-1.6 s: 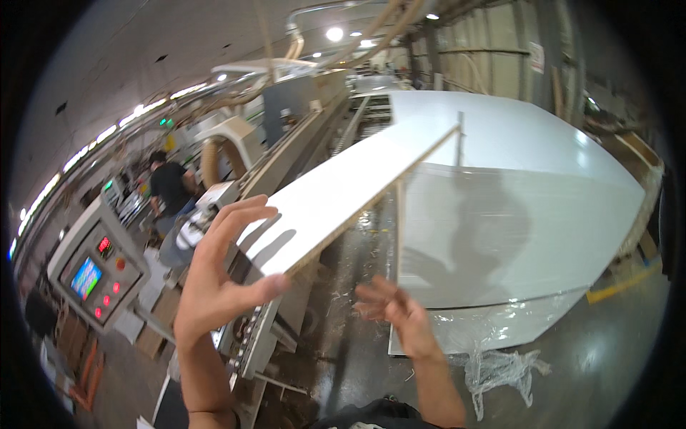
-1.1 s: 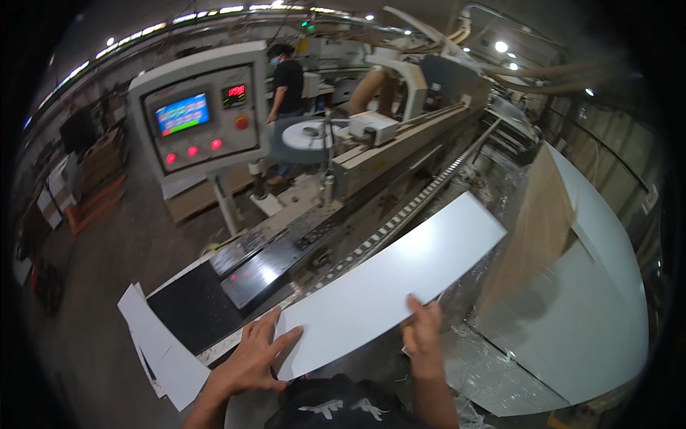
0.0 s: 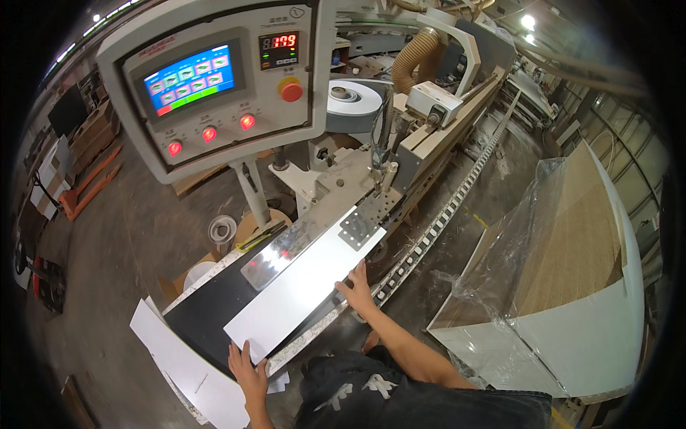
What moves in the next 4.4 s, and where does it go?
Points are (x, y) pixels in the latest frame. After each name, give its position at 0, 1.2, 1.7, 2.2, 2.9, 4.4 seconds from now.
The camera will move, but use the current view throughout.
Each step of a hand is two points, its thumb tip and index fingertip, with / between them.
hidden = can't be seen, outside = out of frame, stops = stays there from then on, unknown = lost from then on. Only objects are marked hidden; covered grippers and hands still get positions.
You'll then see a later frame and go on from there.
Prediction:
long white laminated board: (305, 284) (383, 218) hidden hidden hidden hidden
long white laminated board: hidden (625, 249) (625, 249) (622, 249) (602, 276) (310, 280)
left hand: (265, 363)/(246, 344) (352, 266)/(341, 264) (498, 285)/(497, 266) (625, 297)/(627, 268) (590, 357)/(598, 308) (263, 362)/(251, 344)
right hand: (335, 282)/(351, 265) (423, 275)/(423, 268) (436, 325)/(434, 317) (475, 347)/(475, 337) (612, 310)/(599, 279) (321, 298)/(354, 268)

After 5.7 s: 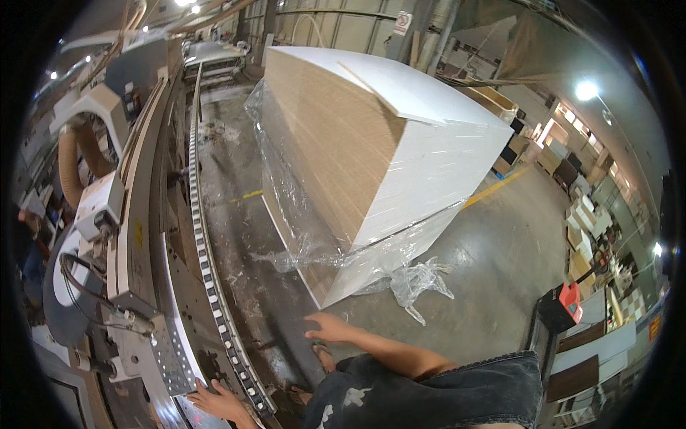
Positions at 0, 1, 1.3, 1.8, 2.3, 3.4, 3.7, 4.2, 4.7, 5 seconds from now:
long white laminated board: (388, 91) (407, 93) (430, 113) (385, 363) outside (195, 424) (183, 386) (170, 351) (171, 293) hidden
left hand: (212, 382)/(198, 382) (428, 125)/(402, 101) (442, 155)/(414, 116) outside outside outside outside (233, 400)/(214, 402) (263, 379)/(249, 369) (335, 296)/(323, 281)
right hand: (306, 335)/(306, 317) (369, 312)/(363, 308) (385, 269)/(368, 259) (395, 273)/(368, 258) (269, 427)/(261, 419) (219, 376)/(193, 353) (202, 340)/(183, 314) (194, 343)/(191, 364) (254, 334)/(244, 332) (349, 287)/(340, 286)

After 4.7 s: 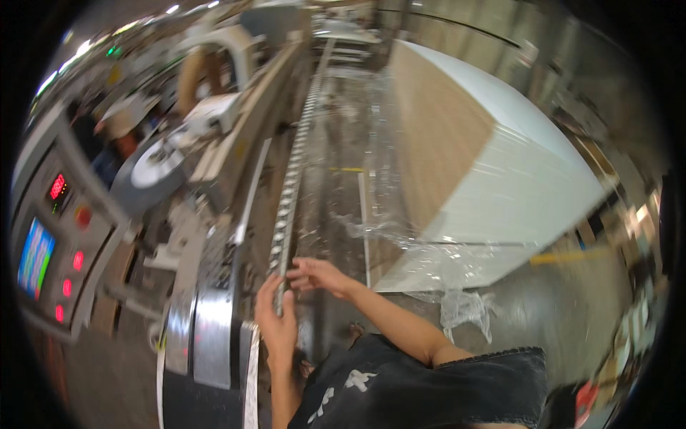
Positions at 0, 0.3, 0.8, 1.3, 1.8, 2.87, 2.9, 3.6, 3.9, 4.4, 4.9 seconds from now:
long white laminated board: (472, 86) (472, 86) (472, 86) (459, 96) (397, 162) (217, 332) (215, 332) (223, 285) (231, 264) (251, 225) hidden
left hand: (289, 293)/(283, 279) (388, 250)/(384, 233) (490, 172)/(474, 144) (480, 116)/(453, 104) (315, 246)/(277, 208) (224, 411)/(201, 412) (230, 412)/(203, 414) (235, 381)/(215, 378) (233, 345)/(222, 350) (255, 298)/(245, 294) (462, 320)/(446, 330)
right hand: (304, 263)/(296, 261) (405, 270)/(399, 267) (466, 273)/(458, 271) (472, 262)/(464, 258) (476, 168)/(448, 157) (237, 322)/(245, 289) (235, 323)/(243, 290) (240, 286)/(246, 254) (241, 255)/(249, 229) (243, 250)/(227, 260) (285, 306)/(282, 297)

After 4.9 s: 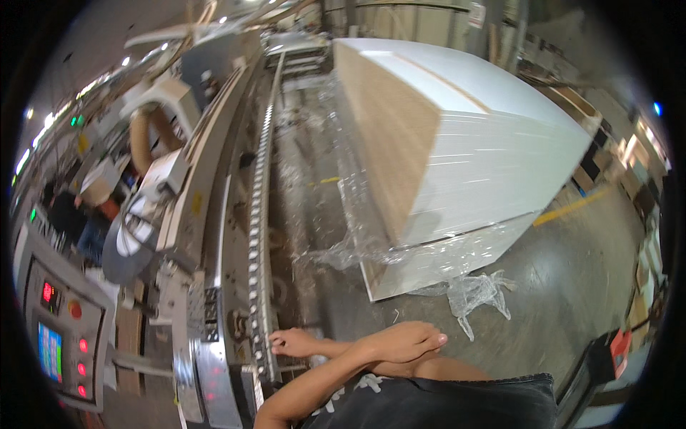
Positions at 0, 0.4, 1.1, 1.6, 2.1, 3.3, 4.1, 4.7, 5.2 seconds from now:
long white laminated board: (423, 82) (423, 82) (420, 109) (297, 285) (247, 389) (219, 353) (219, 277) hidden hidden
long white laminated board: hidden hidden (419, 87) (419, 87) (419, 87) (419, 87) (419, 87) (419, 87) (401, 95)
left hand: (441, 336)/(430, 345) (481, 176)/(477, 160) (449, 161)/(459, 155) (259, 428)/outside outside (248, 422)/(231, 426) (238, 339)/(221, 341) (423, 154)/(404, 137) (411, 119)/(393, 111)
right hand: (273, 346)/(268, 337) (332, 315)/(327, 304) (419, 242)/(399, 236) (351, 243)/(340, 227) (263, 377)/(255, 363) (229, 335)/(235, 308) (294, 318)/(296, 312) (353, 288)/(348, 283) (405, 266)/(396, 268)

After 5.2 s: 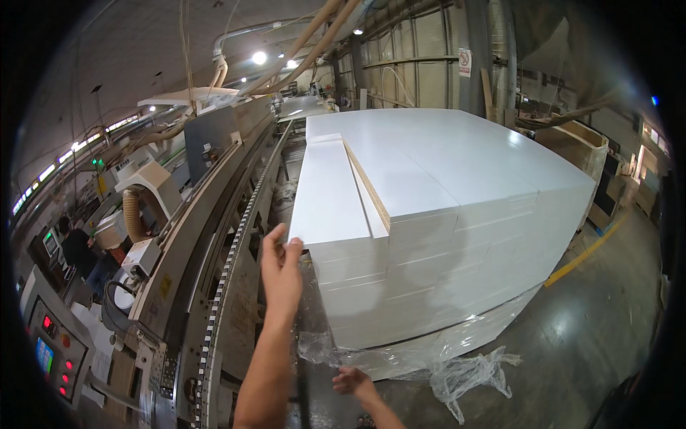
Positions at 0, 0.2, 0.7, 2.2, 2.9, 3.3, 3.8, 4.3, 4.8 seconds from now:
long white laminated board: (327, 193) (307, 207) (192, 370) outside (176, 380) (184, 356) hidden hidden hidden
long white laminated board: hidden (349, 179) (349, 179) (349, 179) (349, 179) (349, 179) (349, 179) (342, 194) (301, 210)
left hand: (296, 240)/(286, 228) (252, 261)/(247, 245) (110, 426)/(103, 410) outside outside (192, 403)/(180, 407) (276, 318)/(267, 295) (316, 248)/(311, 244) (254, 259)/(259, 262)
right hand: (343, 372)/(339, 370) (331, 368)/(326, 364) (238, 318)/(235, 309) outside/(191, 406) (191, 367)/(196, 346) (238, 392)/(248, 376) (272, 395)/(273, 378) (334, 381)/(342, 366) (321, 374)/(320, 362)

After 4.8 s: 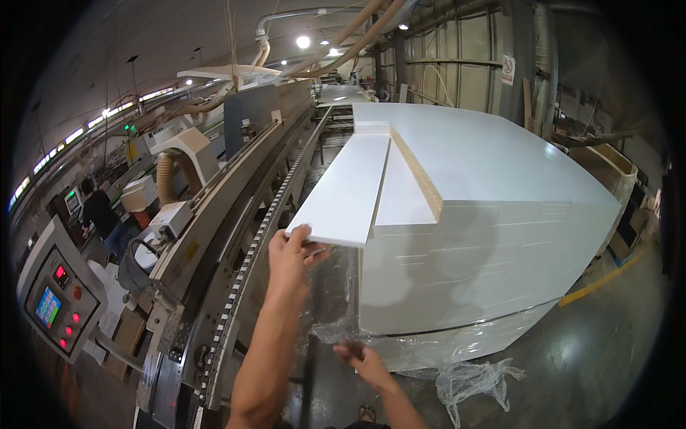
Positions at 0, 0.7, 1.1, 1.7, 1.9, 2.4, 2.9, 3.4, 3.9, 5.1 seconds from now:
long white laminated board: (348, 188) (196, 403) (186, 414) (176, 400) (177, 387) (184, 352) (202, 320) hidden hidden hidden
long white laminated board: (399, 188) (399, 188) (399, 188) (399, 188) (399, 188) (399, 188) (399, 188) (399, 188) (387, 179) (201, 399)
left hand: (303, 226)/(305, 230) outside outside outside outside (190, 418)/(173, 418) (199, 372)/(185, 374) (240, 343)/(237, 329) (376, 222)/(357, 219) outside
right hand: (342, 353)/(342, 341) (219, 386)/(220, 386) (193, 396)/(200, 384) (196, 394)/(208, 371) (198, 384)/(210, 361) (198, 344)/(212, 325) (226, 369)/(234, 359) (261, 375)/(267, 365) (351, 367)/(351, 355) (223, 378)/(225, 376)

